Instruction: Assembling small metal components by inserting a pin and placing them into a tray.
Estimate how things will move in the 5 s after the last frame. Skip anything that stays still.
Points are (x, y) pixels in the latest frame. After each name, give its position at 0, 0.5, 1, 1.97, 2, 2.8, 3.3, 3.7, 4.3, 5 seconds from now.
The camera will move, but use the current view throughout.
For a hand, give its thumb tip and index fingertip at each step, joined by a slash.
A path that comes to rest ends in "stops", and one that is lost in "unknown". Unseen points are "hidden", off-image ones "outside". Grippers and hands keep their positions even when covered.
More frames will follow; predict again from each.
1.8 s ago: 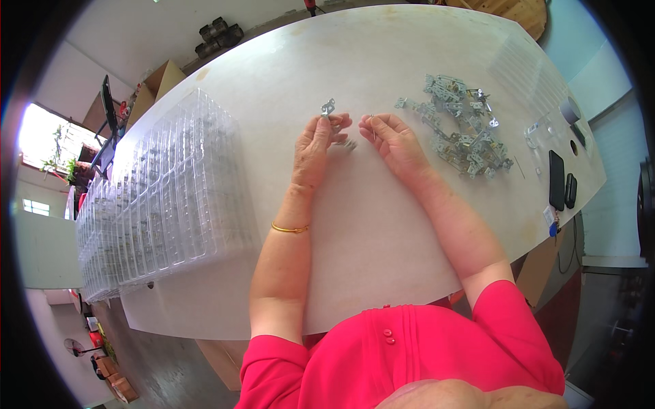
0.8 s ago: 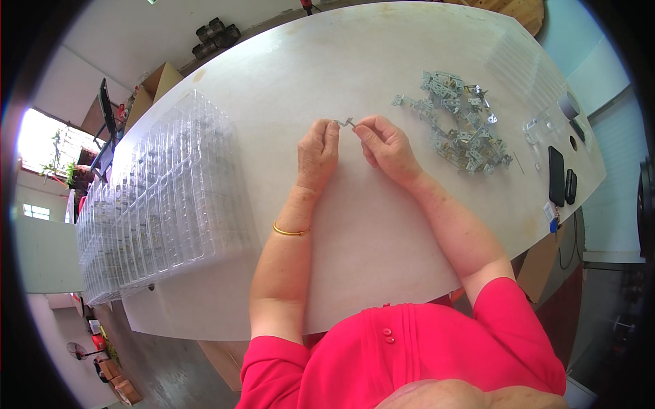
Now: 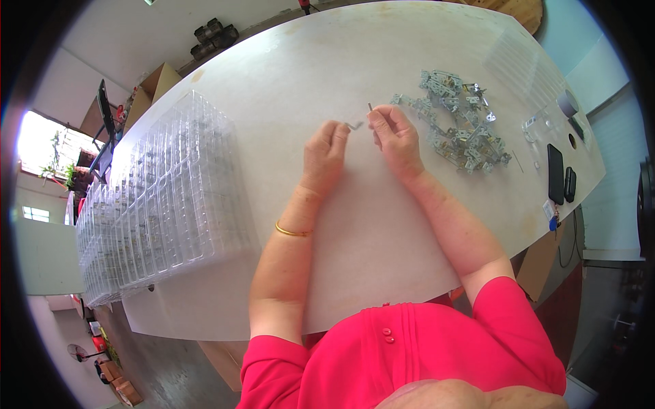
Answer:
thin metal pin: (370, 108) (352, 121) (352, 122) (367, 115) (371, 111) (372, 107) (355, 116) (353, 124) (350, 134) (350, 133)
bent metal bracket: (350, 127) (337, 121) (341, 125) (375, 151) (376, 148) (363, 128) (340, 110) (344, 112) (351, 116) (349, 115)
left hand: (343, 127)/(344, 133) (328, 119)/(338, 129) (331, 124)/(335, 130) (365, 145)/(360, 145) (369, 147)/(363, 146) (355, 140)/(356, 122) (343, 131)/(336, 108) (346, 134)/(337, 108) (354, 142)/(346, 112) (351, 142)/(344, 114)
right hand: (371, 115)/(369, 118) (357, 127)/(357, 132) (358, 127)/(356, 132) (372, 116)/(366, 120) (376, 113)/(369, 117) (378, 111)/(371, 115) (362, 122)/(361, 125) (360, 128)/(363, 127) (356, 136)/(363, 136) (357, 135)/(362, 136)

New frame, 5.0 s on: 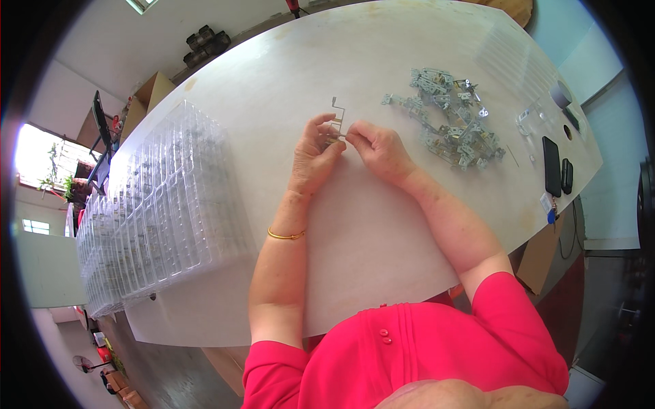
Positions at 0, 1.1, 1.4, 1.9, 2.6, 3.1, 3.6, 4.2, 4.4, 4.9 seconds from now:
thin metal pin: (343, 135) (367, 108) (371, 104) (369, 102) (368, 106) (365, 107) (365, 109) (331, 139) (319, 150) (317, 150)
bent metal bracket: (341, 118) (350, 134) (353, 122) (318, 124) (143, 227) (160, 219) hidden hidden hidden hidden
left hand: (344, 144)/(335, 116) (353, 139)/(344, 129) (347, 135)/(343, 129) (312, 143)/(303, 135) (144, 235)/(143, 235) (158, 230)/(156, 234) (155, 228)/(152, 231) (354, 126)/(353, 121) (400, 120)/(404, 116) (407, 119)/(413, 120)
right hand: (350, 137)/(354, 138) (371, 111)/(367, 114) (377, 108)/(371, 109) (376, 106)/(371, 109) (374, 110)/(369, 113) (371, 113)/(367, 115) (369, 113)/(365, 117) (333, 149)/(332, 143) (327, 149)/(324, 139) (326, 156)/(329, 152)

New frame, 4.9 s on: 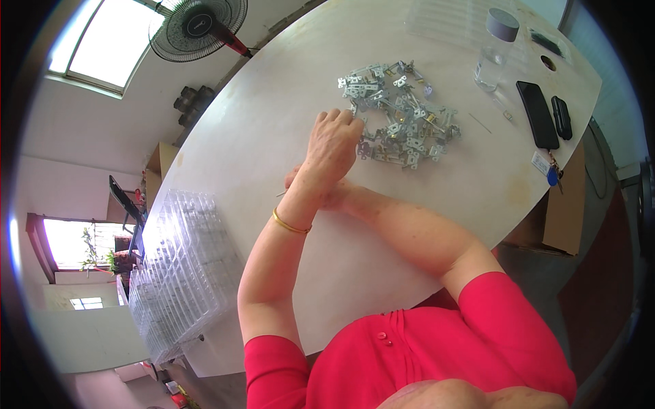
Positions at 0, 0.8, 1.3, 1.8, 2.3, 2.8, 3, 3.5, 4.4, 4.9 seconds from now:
thin metal pin: (281, 193) (292, 169) (290, 159) (290, 167) (288, 170) (290, 165) (295, 154) (290, 167) stops
bent metal bracket: (360, 121) (268, 157) (279, 177) (285, 174) (289, 176) (297, 180) (290, 176) (290, 176) (289, 177) (298, 177)
left hand: (348, 134)/(356, 132) (266, 165)/(264, 156) (272, 179)/(282, 175) (279, 178)/(286, 176) (287, 179)/(287, 177) (296, 181)/(295, 178) (284, 180)/(291, 178) unknown
right hand: (291, 196)/(293, 191) (294, 165)/(297, 166) (297, 160)/(300, 165) (296, 170)/(300, 172) (296, 169)/(298, 166) (296, 166)/(298, 164) (300, 159)/(304, 159) (297, 170)/(301, 168) (300, 171)/(301, 169) (304, 170)/(298, 173)

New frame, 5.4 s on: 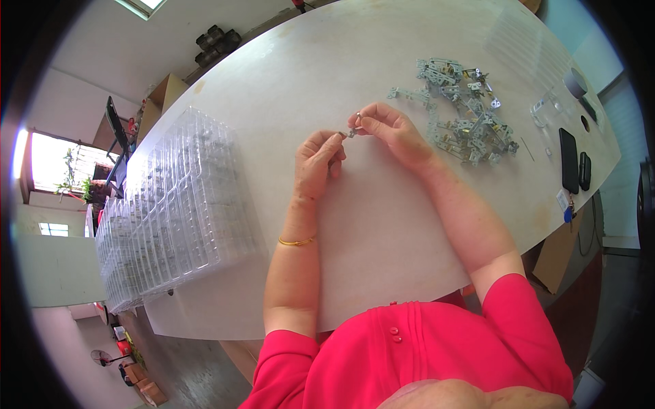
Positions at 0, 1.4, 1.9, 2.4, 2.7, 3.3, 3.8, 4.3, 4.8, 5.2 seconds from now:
thin metal pin: (358, 117) (353, 113) (340, 125) (340, 123) (344, 127) (344, 121) (345, 122) (341, 124) (349, 114) (350, 117)
bent metal bracket: (345, 135) (318, 134) (330, 128) (334, 130) (336, 133) (329, 125) (332, 128) (350, 134) (354, 140) (344, 140)
left hand: (338, 136)/(344, 140) (315, 128)/(329, 134) (325, 132)/(335, 141) (334, 133)/(332, 144) (341, 134)/(334, 145) (322, 129)/(335, 141) (327, 131)/(338, 143) (347, 137)/(346, 147) (358, 142)/(348, 150) (350, 140)/(344, 139)
right hand: (363, 117)/(357, 121) (357, 116)/(354, 118) (346, 129)/(344, 132) (349, 128)/(349, 125) (350, 129)/(348, 127) (350, 124)/(350, 124) (350, 126)/(350, 127) (361, 123)/(349, 127) (355, 120)/(351, 120) (358, 120)/(354, 123)

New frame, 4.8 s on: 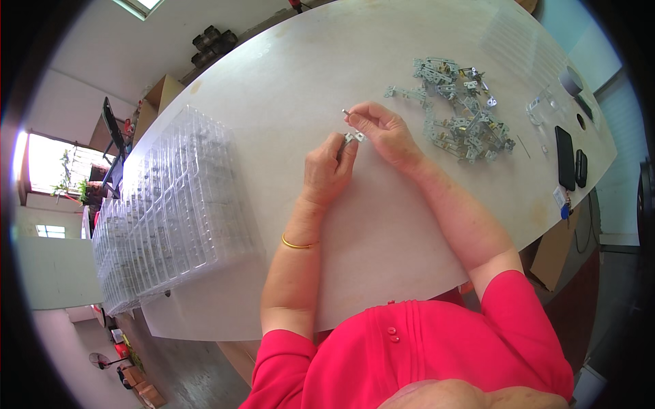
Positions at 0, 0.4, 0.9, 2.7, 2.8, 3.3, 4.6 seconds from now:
thin metal pin: (346, 112) (347, 116) (355, 103) (343, 124) (346, 120) (347, 116) (356, 108)
bent metal bracket: (350, 139) (341, 139) (347, 122) (330, 127) (332, 128) (327, 132) (329, 123)
left hand: (354, 141)/(345, 149) (347, 139)/(340, 138) (341, 141)/(346, 140) (323, 138)/(323, 141) (326, 140)/(323, 142) (329, 139)/(320, 143) (332, 131)/(324, 128)
right hand: (351, 118)/(348, 119) (354, 118)/(351, 122) (360, 107)/(356, 108) (353, 131)/(354, 132) (354, 127)/(354, 130) (355, 123)/(355, 128) (363, 113)/(362, 117)

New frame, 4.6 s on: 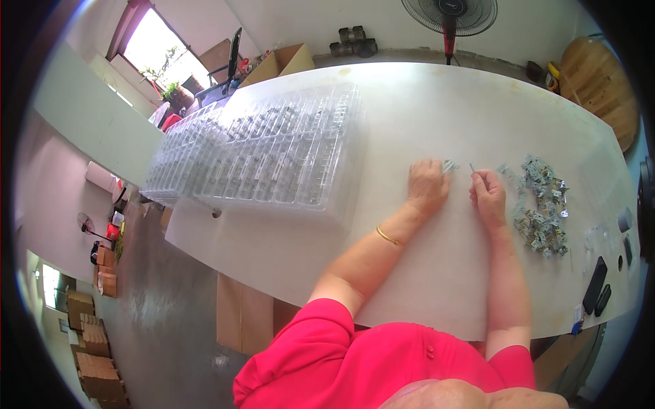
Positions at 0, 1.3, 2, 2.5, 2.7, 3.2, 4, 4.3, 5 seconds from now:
thin metal pin: (472, 168) (462, 171) (463, 172) (463, 172) (463, 172) (463, 174) (454, 175) (441, 185) (446, 181)
bent metal bracket: (446, 168) (445, 169) (444, 165) (336, 118) (287, 103) (290, 116) hidden hidden hidden
left hand: (445, 175)/(440, 169) (440, 176)/(436, 173) (442, 171)/(439, 169) (350, 116)/(349, 118) (284, 96)/(282, 102) (287, 113)/(281, 118) (306, 101)/(296, 100) (461, 142)/(463, 137) (495, 175)/(505, 175)

